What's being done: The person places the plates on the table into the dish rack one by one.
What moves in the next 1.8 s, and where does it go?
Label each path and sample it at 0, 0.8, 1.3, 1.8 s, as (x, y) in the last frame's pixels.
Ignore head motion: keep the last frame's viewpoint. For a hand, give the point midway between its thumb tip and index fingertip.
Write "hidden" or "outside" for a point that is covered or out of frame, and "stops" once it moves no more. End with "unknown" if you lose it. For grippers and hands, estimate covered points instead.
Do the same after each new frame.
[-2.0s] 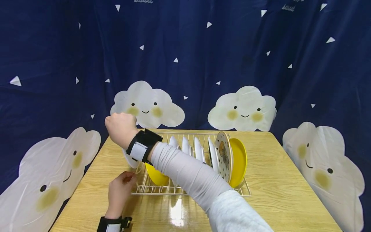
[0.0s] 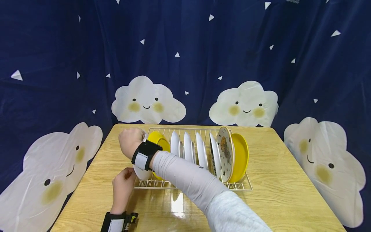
right hand: (129, 141) (134, 143) (133, 143) (138, 127)

